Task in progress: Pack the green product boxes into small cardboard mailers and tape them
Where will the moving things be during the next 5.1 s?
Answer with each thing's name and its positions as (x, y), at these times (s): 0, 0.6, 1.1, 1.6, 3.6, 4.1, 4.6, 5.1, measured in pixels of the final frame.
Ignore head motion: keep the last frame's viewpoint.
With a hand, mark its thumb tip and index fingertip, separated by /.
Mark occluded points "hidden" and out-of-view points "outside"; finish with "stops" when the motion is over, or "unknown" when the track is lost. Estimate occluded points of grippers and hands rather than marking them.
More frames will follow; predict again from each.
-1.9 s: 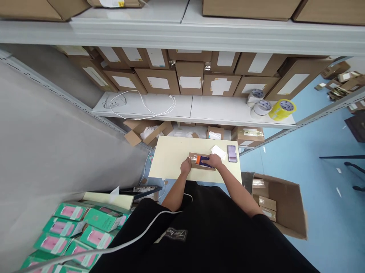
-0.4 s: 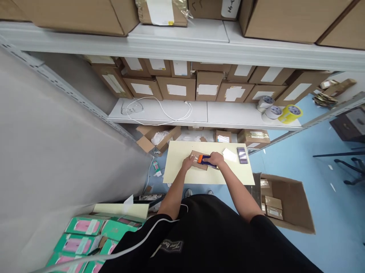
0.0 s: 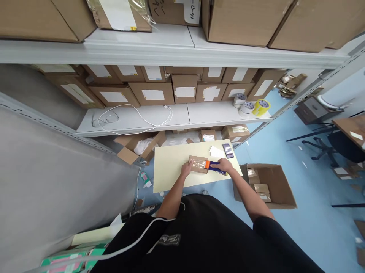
small brown cardboard mailer: (198, 164) (181, 164) (190, 164) (197, 163) (183, 160) (188, 156) (194, 158) (197, 156)
orange and blue tape dispenser: (212, 165) (188, 164) (193, 163) (225, 167) (212, 167) (211, 168) (209, 166) (215, 166)
left hand: (193, 160)/(193, 163) (168, 161)/(169, 163) (184, 163)/(176, 161) (190, 161)/(186, 158) (180, 157)/(177, 157) (188, 166)/(181, 157) (191, 168)/(187, 163) (209, 158)/(209, 156)
right hand: (211, 166)/(219, 168) (186, 164)/(194, 165) (192, 164)/(198, 162) (223, 166)/(229, 167) (197, 163)/(197, 163) (194, 162)/(195, 160) (207, 161)/(210, 156) (220, 153)/(222, 154)

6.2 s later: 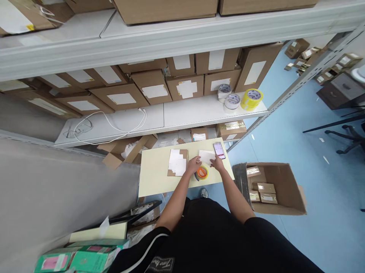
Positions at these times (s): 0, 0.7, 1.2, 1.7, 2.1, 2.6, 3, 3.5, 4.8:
white shipping label: (206, 157) (207, 155) (210, 155) (201, 146) (200, 151) (196, 154) (174, 160) (184, 150) (189, 156)
white shipping label: hidden hidden (214, 154) (234, 151) (224, 153) (216, 154) (204, 155) (194, 156) (194, 156)
left hand: (201, 163)/(201, 158) (204, 158)/(204, 154) (209, 155)/(206, 155) (207, 151)/(203, 152) (208, 155)/(205, 154) (201, 162)/(199, 158) (194, 153)/(195, 152) (186, 159)/(184, 157) (184, 163)/(183, 161)
right hand: (209, 160)/(211, 158) (215, 156)/(213, 151) (223, 155)/(221, 155) (239, 154)/(236, 154) (229, 156)/(229, 153) (221, 158)/(223, 155) (210, 159)/(212, 157) (198, 165)/(198, 163) (185, 164)/(187, 165)

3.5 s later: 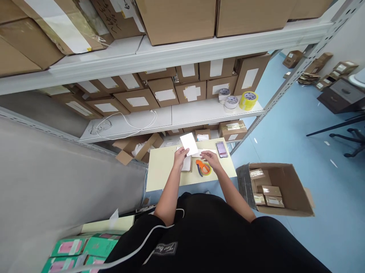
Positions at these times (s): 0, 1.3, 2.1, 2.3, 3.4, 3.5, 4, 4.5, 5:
white shipping label: (189, 143) (190, 149) (160, 147) (136, 151) (174, 155) (179, 157) (186, 159) stops
left hand: (190, 149)/(189, 149) (189, 152)/(188, 152) (132, 148)/(137, 151) (112, 158)/(119, 159) (173, 157)/(170, 159) (177, 158)/(175, 159) (183, 158)/(182, 158) (183, 159)/(182, 158) (185, 157)/(185, 153)
right hand: (201, 155)/(201, 154) (189, 153)/(191, 155) (160, 149)/(164, 148) (135, 150)/(140, 149) (176, 157)/(179, 159) (181, 157)/(183, 159) (190, 159)/(194, 155) (190, 159)/(194, 156) (189, 159)/(195, 158)

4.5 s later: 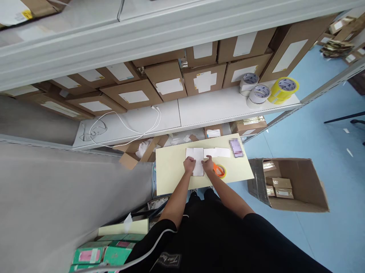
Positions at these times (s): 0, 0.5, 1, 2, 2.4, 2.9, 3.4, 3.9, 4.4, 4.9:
small brown cardboard mailer: (195, 162) (195, 162) (194, 160) (205, 149) (255, 162) (281, 178) (271, 176) stops
left hand: (194, 161)/(194, 161) (197, 159)/(197, 154) (193, 163)/(193, 155) (194, 166)/(190, 154) (252, 179)/(254, 166) (307, 189)/(308, 182) (342, 181)/(341, 170) (315, 173)/(314, 163) (225, 152)/(225, 144) (200, 161)/(199, 155)
right hand: (203, 161)/(206, 157) (202, 162)/(207, 159) (196, 165)/(197, 165) (200, 170)/(205, 161) (263, 189)/(269, 181) (314, 203)/(316, 197) outside (344, 191)/(348, 183) (239, 158)/(241, 149) (219, 163)/(220, 157)

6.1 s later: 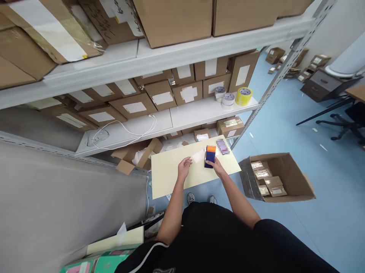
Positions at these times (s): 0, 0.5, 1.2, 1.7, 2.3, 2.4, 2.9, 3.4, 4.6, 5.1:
orange and blue tape dispenser: (210, 155) (193, 142) (179, 148) (180, 141) (190, 138) (190, 137) (193, 136) (201, 125) (198, 113) (198, 113)
left hand: (190, 160)/(191, 158) (172, 143)/(175, 139) (163, 150)/(165, 151) (162, 137)/(166, 140) (172, 131)/(176, 133) (171, 129)/(176, 132) (169, 130)/(173, 130) (185, 136)/(181, 122) (175, 152)/(170, 146) (152, 197)/(143, 191)
right hand: (206, 161)/(207, 157) (192, 152)/(195, 147) (178, 153)/(178, 149) (182, 150)/(181, 142) (188, 143)/(190, 137) (188, 142)/(191, 136) (191, 141)/(193, 136) (198, 129)/(203, 123) (189, 124)/(188, 117) (155, 180)/(150, 174)

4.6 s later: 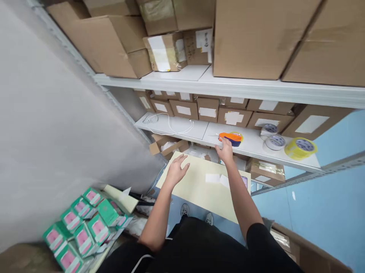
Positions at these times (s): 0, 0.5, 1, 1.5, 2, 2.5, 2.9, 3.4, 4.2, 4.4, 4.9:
green product box: (108, 212) (108, 212) (108, 212) (112, 213) (114, 208) (123, 195) (167, 168) (191, 172) (189, 175) stops
left hand: (188, 163)/(188, 155) (151, 186)/(150, 177) (82, 239)/(77, 233) (114, 222)/(113, 218) (114, 220)/(109, 215) (123, 209)/(116, 201) (165, 181)/(162, 168) (186, 181)/(189, 171) (186, 178)/(188, 169) (186, 178)/(190, 170) (187, 178)/(193, 171)
right hand: (216, 145)/(218, 138) (162, 174)/(162, 166) (102, 212)/(102, 201) unknown

